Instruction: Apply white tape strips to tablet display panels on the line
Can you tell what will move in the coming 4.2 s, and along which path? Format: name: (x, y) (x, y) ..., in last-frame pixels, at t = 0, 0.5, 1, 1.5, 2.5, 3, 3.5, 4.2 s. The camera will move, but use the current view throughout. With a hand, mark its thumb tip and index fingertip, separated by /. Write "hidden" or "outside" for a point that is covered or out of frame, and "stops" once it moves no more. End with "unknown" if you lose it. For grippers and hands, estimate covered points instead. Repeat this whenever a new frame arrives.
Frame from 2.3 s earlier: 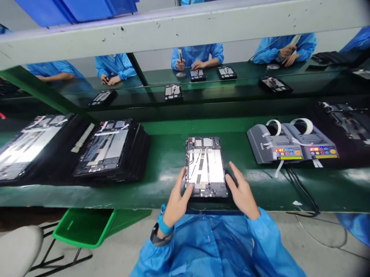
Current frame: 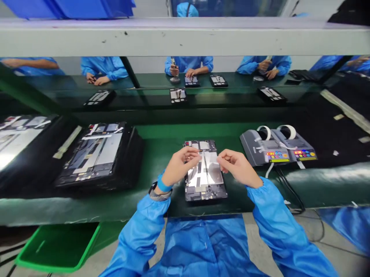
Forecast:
short white tape strip: (215, 158) (218, 140) (218, 131) (220, 134) (215, 138) (210, 143) stops
left hand: (201, 159)/(198, 152) (200, 149)/(195, 138) (210, 145)/(209, 131) (212, 148)/(209, 131) (210, 148)/(204, 132) stops
right hand: (215, 157)/(219, 164) (219, 143)/(221, 149) (217, 138)/(221, 141) (218, 149)/(219, 143) (215, 144)/(218, 147) (213, 147)/(216, 148) stops

